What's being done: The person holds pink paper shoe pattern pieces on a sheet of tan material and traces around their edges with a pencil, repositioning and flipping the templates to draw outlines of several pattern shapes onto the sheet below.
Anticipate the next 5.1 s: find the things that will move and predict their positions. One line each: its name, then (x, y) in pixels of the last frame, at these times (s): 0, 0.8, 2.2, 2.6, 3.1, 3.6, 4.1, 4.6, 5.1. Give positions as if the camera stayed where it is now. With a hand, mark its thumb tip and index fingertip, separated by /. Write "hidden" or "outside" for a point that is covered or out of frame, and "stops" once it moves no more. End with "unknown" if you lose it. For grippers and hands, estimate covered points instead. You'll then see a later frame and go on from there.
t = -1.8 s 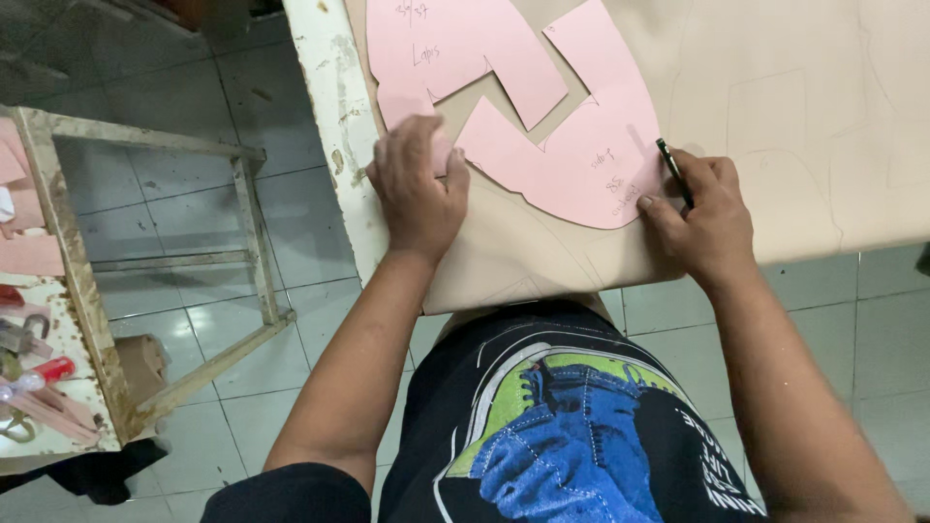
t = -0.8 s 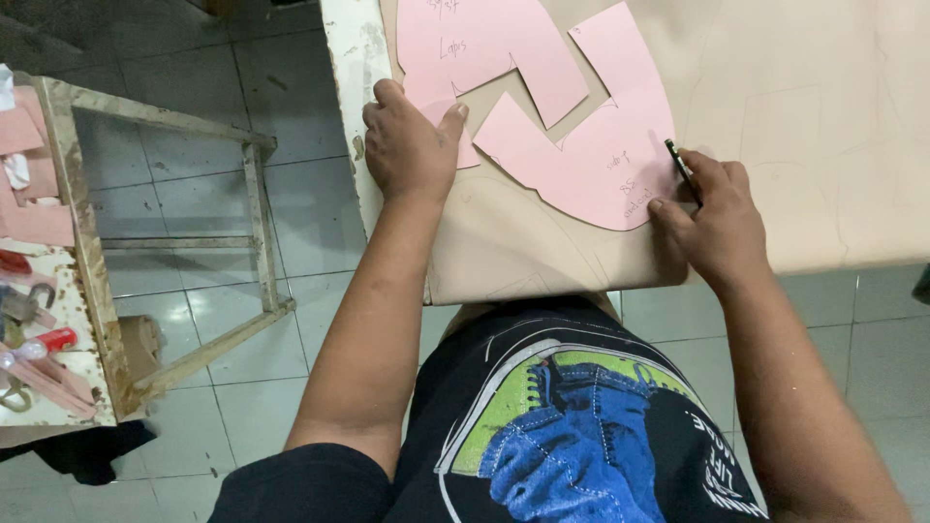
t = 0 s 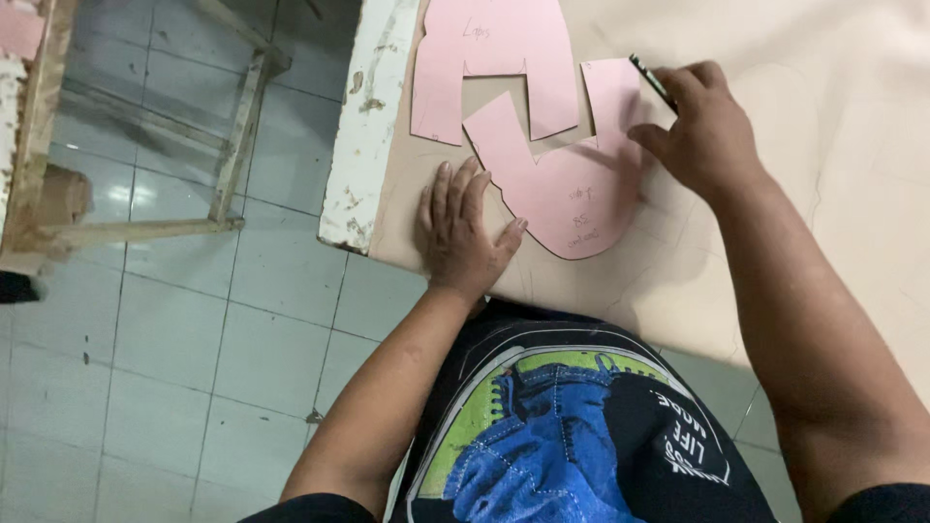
dark pencil: (658, 87) (652, 68) (621, 23) (542, 7) (543, 6) (539, 11) (643, 72) (662, 77) (664, 71)
left hand: (522, 224)/(486, 173) (532, 229)/(486, 172) (521, 222)/(492, 177) (523, 223)/(493, 174) (522, 227)/(476, 160) (522, 225)/(478, 159) (523, 220)/(480, 164) (533, 253)/(497, 172) (536, 250)/(490, 171)
right hand: (631, 135)/(653, 73) (633, 124)/(630, 47) (594, 72)/(607, 30) (506, 79)/outside (507, 72)/outside (513, 73)/outside (632, 145)/(631, 55) (650, 121)/(647, 66) (649, 125)/(648, 66)

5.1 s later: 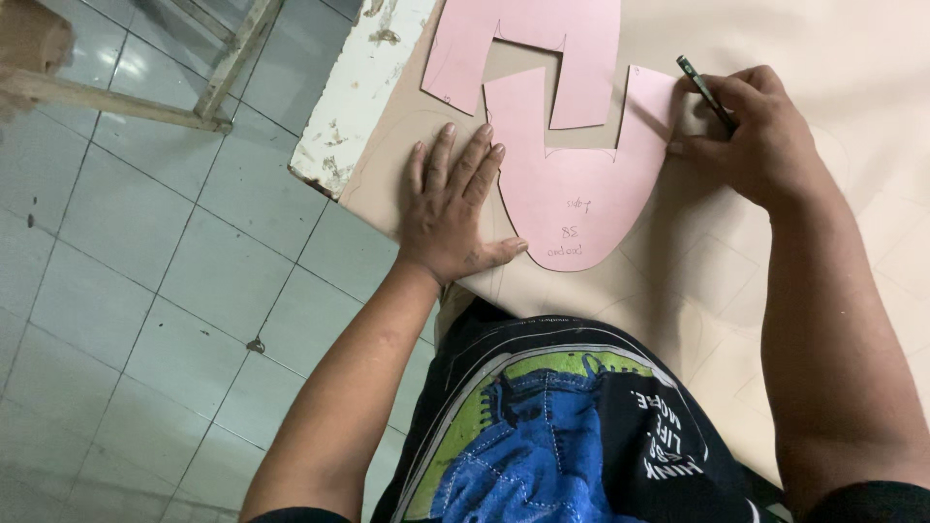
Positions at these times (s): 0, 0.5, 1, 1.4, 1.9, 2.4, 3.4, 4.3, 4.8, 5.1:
dark pencil: (709, 96) (706, 96) (695, 41) outside outside (581, 20) (481, 33) (597, 39) (643, 113) (673, 65)
left hand: (520, 243)/(498, 147) (520, 240)/(496, 148) (516, 223)/(498, 151) (517, 220)/(499, 153) (517, 221)/(500, 151) (551, 201)/(543, 172) (525, 199)/(528, 129) (541, 215)/(533, 134) (552, 185)/(584, 142) (554, 193)/(597, 149)
right hand: (674, 149)/(694, 86) (673, 147)/(691, 90) (647, 87)/(675, 52) (551, 40)/outside (545, 41)/outside (556, 40)/(563, 49) (446, 52)/(468, 47) (556, 42)/(565, 47) (617, 126)/(631, 136) (645, 83)/(649, 84)

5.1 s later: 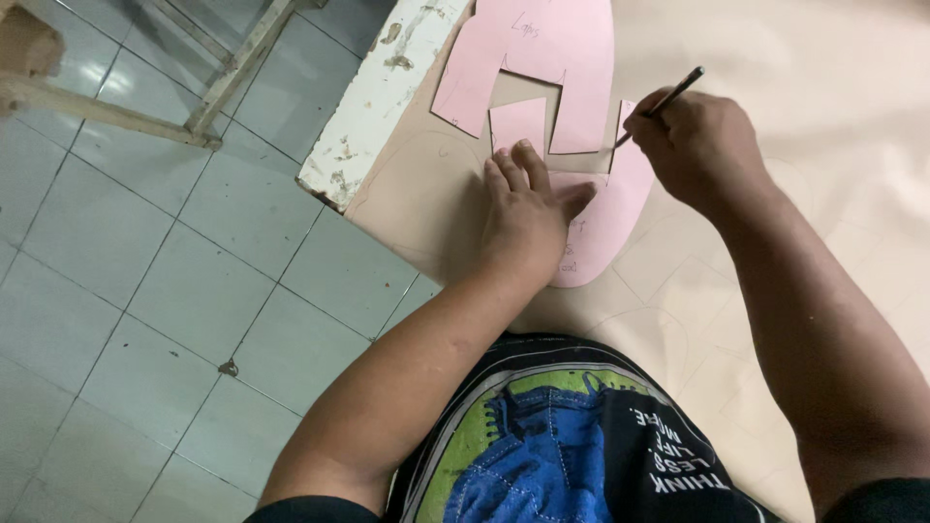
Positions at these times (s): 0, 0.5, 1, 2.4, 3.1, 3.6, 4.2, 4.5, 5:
dark pencil: (660, 106) (681, 82) (743, 110) (530, 203) (630, 127) (656, 160) (637, 187) (771, 163) (654, 72)
pink shoe pattern marked 37: (536, 44) (536, 44) (536, 44) (536, 44) (535, 35) outside outside stops
pink shoe pattern marked 38: (587, 216) (587, 216) (587, 216) (587, 216) (565, 232) (559, 242) (558, 240) (587, 173) (545, 13)
left hand: (549, 217)/(589, 178) (551, 218)/(591, 176) (556, 218)/(595, 173) (521, 173)/(524, 177) (482, 125)/(428, 89) (344, 76)/(357, 76) (535, 170)/(493, 110) (514, 133)/(531, 127) (429, 125)/(425, 86)
right hand: (634, 120)/(638, 121) (649, 83)/(653, 101) (715, 113)/(710, 120) (501, 207)/(506, 198) (603, 189)/(662, 136) (630, 212)/(666, 178) (606, 243)/(673, 169) (722, 154)/(684, 170) (594, 115)/(610, 106)

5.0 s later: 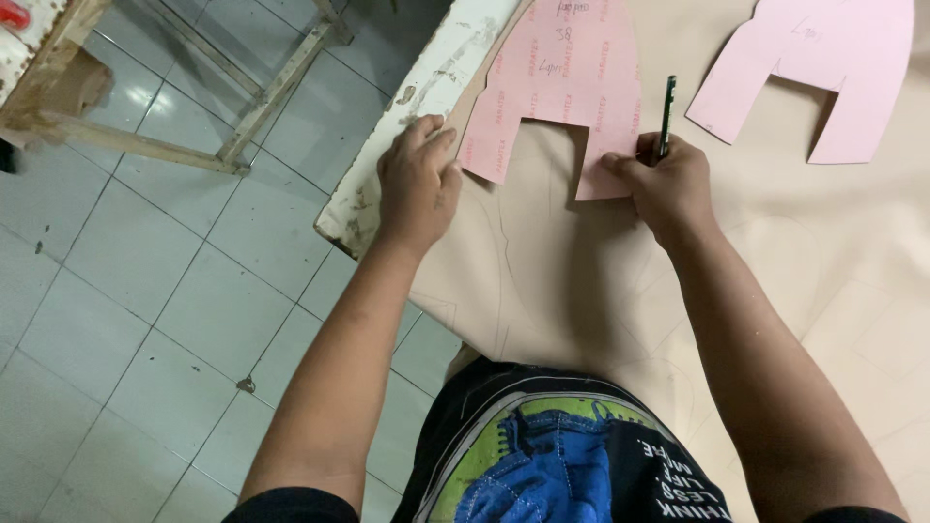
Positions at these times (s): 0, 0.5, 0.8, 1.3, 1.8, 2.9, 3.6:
dark pencil: (666, 122) (619, 151) (622, 151) (622, 141) (615, 137) (642, 66) (635, 66)
pink shoe pattern marked 38: (564, 76) (555, 95) (552, 92) (552, 85) (555, 84) (555, 93) (552, 92)
left hand: (455, 166)/(453, 131) (465, 190)/(448, 149) (484, 196)/(445, 145) (487, 192)/(444, 141) (492, 192)/(450, 146) stops
right hand: (609, 159)/(624, 150) (592, 180)/(632, 171) (590, 179)/(632, 170) (590, 172)/(635, 160) (593, 170)/(637, 156) (602, 108)/(618, 38) (605, 118)/(625, 36)

